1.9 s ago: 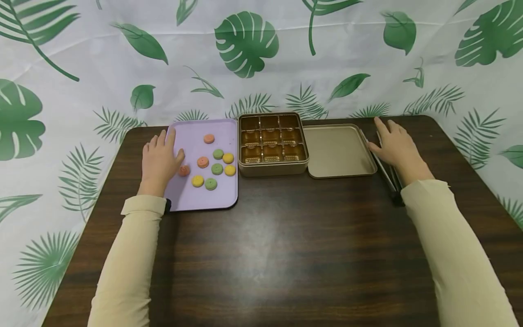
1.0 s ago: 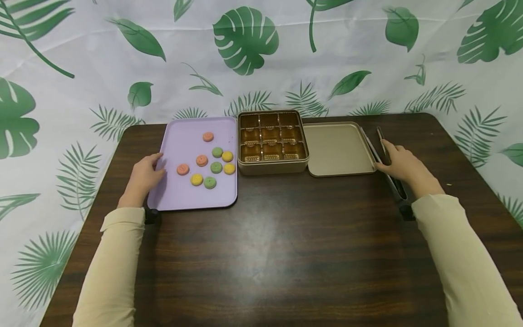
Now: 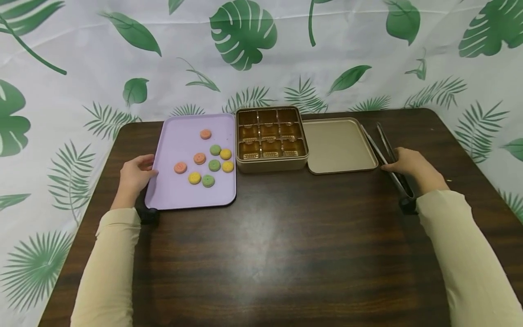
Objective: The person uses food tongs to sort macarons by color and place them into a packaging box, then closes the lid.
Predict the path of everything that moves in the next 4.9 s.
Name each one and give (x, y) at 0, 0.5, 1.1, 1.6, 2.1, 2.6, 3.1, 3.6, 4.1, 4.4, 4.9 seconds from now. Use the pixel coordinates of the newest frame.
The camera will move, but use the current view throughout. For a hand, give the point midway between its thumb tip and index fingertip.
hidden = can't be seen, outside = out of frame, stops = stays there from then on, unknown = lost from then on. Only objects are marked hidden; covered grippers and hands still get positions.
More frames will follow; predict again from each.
metal food tongs: (387, 161) (387, 146) (367, 109) (304, 118) (258, 160) (245, 180) (239, 182) (244, 171) (280, 129) (305, 122) (314, 125)
green macaron: (208, 181) (208, 181) (208, 181) (208, 181) (208, 181) (208, 181) (207, 180) (212, 167) (248, 118) (277, 107) (287, 113)
right hand: (393, 157) (400, 150) (381, 122) (326, 131) (281, 166) (265, 183) (259, 184) (268, 174) (304, 138) (326, 131) (333, 134)

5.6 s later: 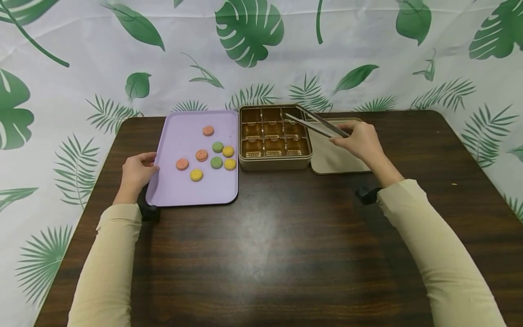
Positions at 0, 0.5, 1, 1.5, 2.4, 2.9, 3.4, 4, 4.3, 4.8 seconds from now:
metal food tongs: (319, 124) (287, 127) (259, 151) (248, 158) (239, 167) (237, 167) (239, 167) (269, 145) (299, 135) (322, 137)
green macaron: (217, 163) (217, 163) (217, 163) (217, 163) (217, 163) (217, 163) (212, 165) (236, 135) (267, 122) (291, 126)
right hand: (337, 133) (310, 137) (280, 156) (269, 161) (256, 168) (254, 168) (257, 169) (289, 152) (318, 144) (341, 145)

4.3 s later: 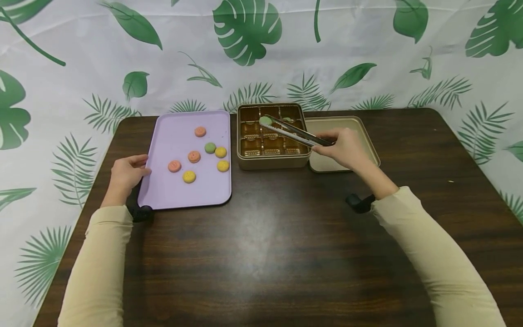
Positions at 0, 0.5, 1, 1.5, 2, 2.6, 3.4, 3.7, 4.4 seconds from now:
metal food tongs: (297, 134) (321, 135) (324, 137) (322, 133) (285, 126) (250, 136) (234, 140) stops
green macaron: (266, 121) (289, 124) (294, 127) (292, 135) stops
right hand: (317, 142) (339, 143) (343, 143) (340, 139) (307, 131) (271, 137) (249, 138) stops

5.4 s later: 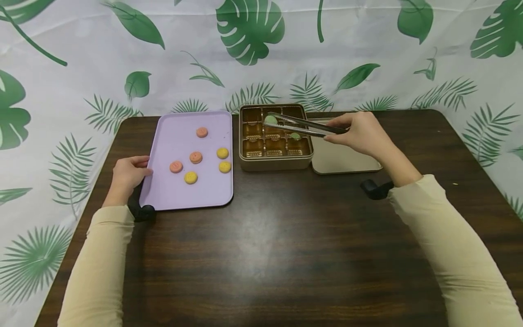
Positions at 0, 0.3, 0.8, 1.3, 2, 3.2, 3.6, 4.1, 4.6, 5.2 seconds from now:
metal food tongs: (305, 126) (323, 136) (331, 146) (331, 148) (322, 144) (231, 173) (226, 176) (222, 177) (236, 158) (289, 119)
green macaron: (270, 121) (288, 130) (295, 142) (295, 145) (295, 151) stops
yellow macaron: (190, 177) (190, 177) (190, 177) (190, 177) (190, 177) (190, 177) (190, 177) (190, 177) (201, 155) (259, 107)
right hand: (328, 132) (345, 141) (353, 150) (351, 150) (342, 146) (251, 172) (245, 175) (242, 177) (259, 161) (310, 129)

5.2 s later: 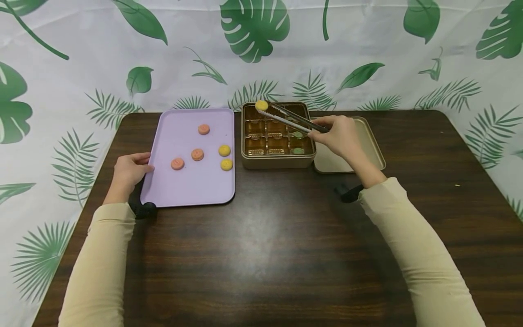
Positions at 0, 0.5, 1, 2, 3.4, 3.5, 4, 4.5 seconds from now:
metal food tongs: (293, 118) (308, 121) (308, 123) (276, 146) (254, 170) stops
yellow macaron: (261, 105) (278, 109) (275, 115) stops
right hand: (314, 129) (326, 129) (326, 131) (299, 151) (275, 173) stops

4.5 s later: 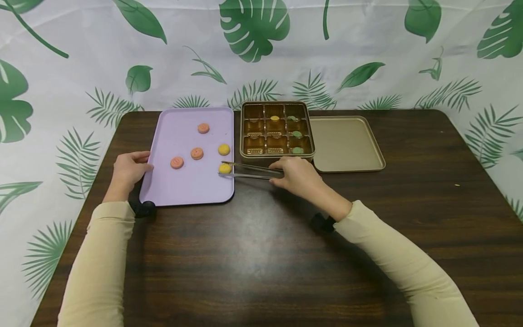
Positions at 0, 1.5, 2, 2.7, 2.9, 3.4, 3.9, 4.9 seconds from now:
metal food tongs: (253, 171) (306, 138) (304, 134) (267, 138) (258, 140) (247, 141) (245, 141) (236, 147)
yellow macaron: (225, 169) (276, 128) (276, 136) (276, 136) (276, 136) hidden hidden hidden
yellow macaron: (224, 149) (224, 149) (224, 149) (224, 149) (224, 149) (224, 149) (224, 149) (213, 151)
right hand: (271, 174) (324, 145) (323, 142) (288, 139) (279, 138) (264, 139) (261, 141) (253, 147)

